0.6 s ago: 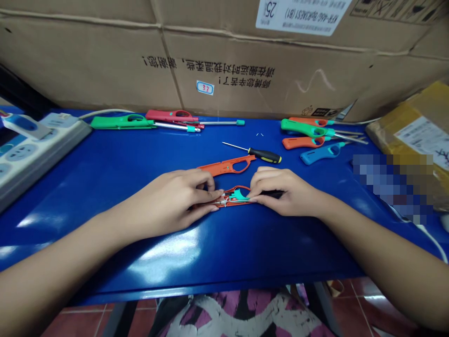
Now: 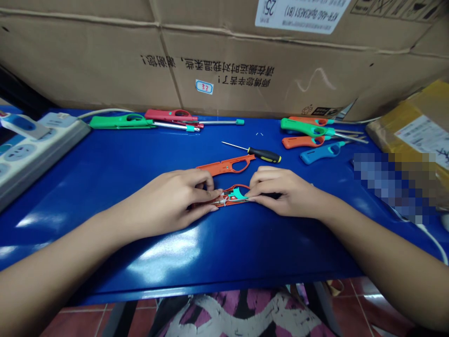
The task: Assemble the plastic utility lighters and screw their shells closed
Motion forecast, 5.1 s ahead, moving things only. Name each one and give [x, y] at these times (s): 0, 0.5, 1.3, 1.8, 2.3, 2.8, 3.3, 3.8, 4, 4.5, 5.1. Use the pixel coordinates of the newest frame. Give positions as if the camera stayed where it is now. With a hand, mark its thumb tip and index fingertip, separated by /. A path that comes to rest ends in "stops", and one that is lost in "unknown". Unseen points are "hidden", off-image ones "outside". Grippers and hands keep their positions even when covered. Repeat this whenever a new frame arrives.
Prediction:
left hand: [216, 206]/[221, 203] [216, 206]/[223, 203] [232, 203]/[232, 196] [230, 201]/[234, 187] [231, 202]/[240, 195] [232, 204]/[237, 196] [223, 194]/[234, 186] [223, 195]/[235, 187] [231, 201]/[236, 178] [231, 200]/[236, 188] [228, 202]/[236, 197]
right hand: [252, 198]/[249, 203] [247, 198]/[242, 186] [243, 207]/[237, 196] [243, 205]/[234, 188] [242, 203]/[234, 188] [243, 205]/[233, 189] [245, 203]/[231, 196] [245, 202]/[229, 195] [242, 202]/[241, 183] [243, 203]/[239, 186] [243, 205]/[238, 190]

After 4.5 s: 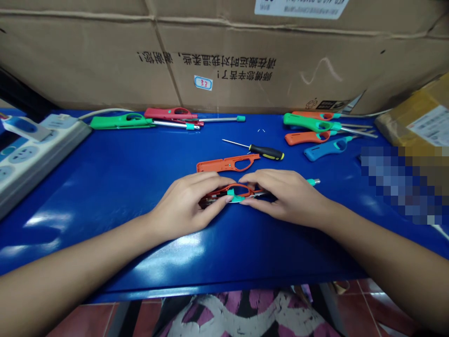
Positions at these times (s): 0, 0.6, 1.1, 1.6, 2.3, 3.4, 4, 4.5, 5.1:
left hand: [231, 199]/[237, 187] [229, 202]/[237, 196] [228, 202]/[235, 196] [231, 204]/[236, 189] [229, 204]/[241, 188] [228, 196]/[240, 187] [230, 199]/[241, 186] [229, 201]/[244, 198] [229, 203]/[242, 198]
right hand: [244, 203]/[240, 184] [245, 204]/[239, 189] [243, 205]/[237, 189] [244, 196]/[246, 191] [241, 200]/[241, 205] [240, 200]/[239, 209] [250, 201]/[246, 185] [248, 199]/[245, 193] [249, 201]/[242, 193]

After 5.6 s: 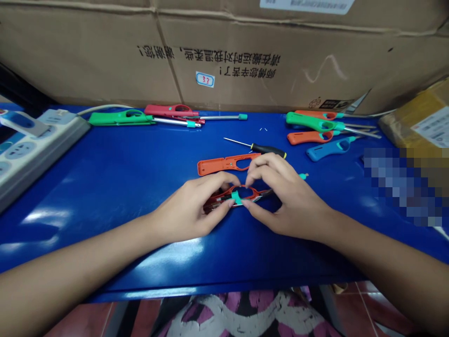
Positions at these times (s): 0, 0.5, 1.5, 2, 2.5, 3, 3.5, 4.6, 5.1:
left hand: [232, 204]/[240, 189] [231, 199]/[245, 184] [231, 199]/[253, 183] [229, 200]/[253, 185] [229, 199]/[252, 184] [229, 199]/[254, 185] [229, 196]/[251, 179] [230, 196]/[253, 186] [229, 199]/[254, 188]
right hand: [246, 200]/[245, 189] [244, 195]/[245, 197] [244, 193]/[242, 198] [248, 193]/[243, 204] [249, 192]/[245, 202] [247, 194]/[244, 205] [246, 191]/[239, 202] [248, 193]/[240, 204] [247, 195]/[240, 207]

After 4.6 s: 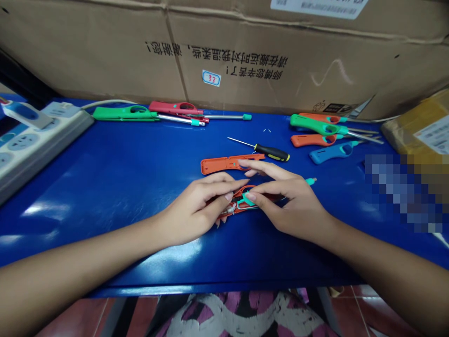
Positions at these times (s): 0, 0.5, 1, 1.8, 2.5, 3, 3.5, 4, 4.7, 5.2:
open orange lighter with teal trigger and metal nozzle: [240, 201] [239, 202] [239, 200] [239, 193] [242, 190] [241, 191] [236, 184] [234, 182] [240, 189] [241, 192]
left hand: [234, 196]/[257, 186] [233, 198]/[258, 188] [234, 196]/[258, 189] [240, 199]/[253, 179] [231, 193]/[251, 187] [235, 195]/[251, 184] [233, 185]/[242, 175] [232, 182]/[238, 174] [235, 192]/[244, 178] [233, 201]/[249, 181]
right hand: [252, 194]/[244, 204] [250, 195]/[243, 207] [249, 192]/[241, 203] [247, 196]/[241, 197] [255, 190]/[251, 181] [255, 190]/[253, 182] [254, 188]/[264, 171] [256, 200]/[257, 204] [256, 186]/[257, 172] [248, 198]/[249, 177]

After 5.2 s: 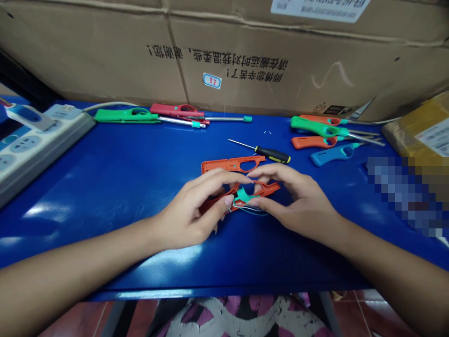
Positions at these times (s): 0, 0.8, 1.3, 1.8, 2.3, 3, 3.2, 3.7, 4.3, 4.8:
left hand: [234, 203]/[249, 184] [241, 205]/[249, 194] [240, 205]/[248, 197] [233, 193]/[232, 191] [229, 190]/[238, 178] [233, 198]/[248, 190] [233, 198]/[247, 193] stops
right hand: [248, 200]/[250, 180] [253, 204]/[254, 196] [251, 204]/[254, 197] [262, 207]/[269, 197] [266, 188]/[263, 190] [266, 188]/[257, 191] [265, 190]/[258, 186] [266, 187]/[256, 189] [261, 195]/[258, 192] [264, 191]/[252, 190]

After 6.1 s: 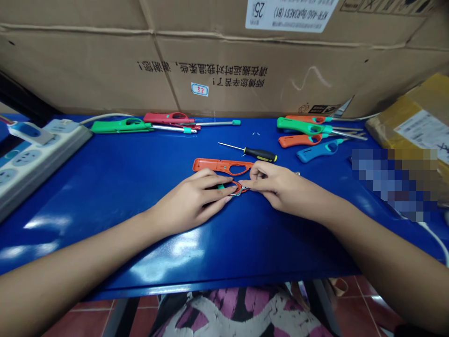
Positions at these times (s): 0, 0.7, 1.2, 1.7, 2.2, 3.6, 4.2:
left hand: [227, 200]/[242, 191] [228, 199]/[240, 191] [227, 198]/[240, 190] [227, 197]/[240, 190] [229, 198]/[241, 192] [245, 191]/[242, 189] [248, 186]/[246, 186]

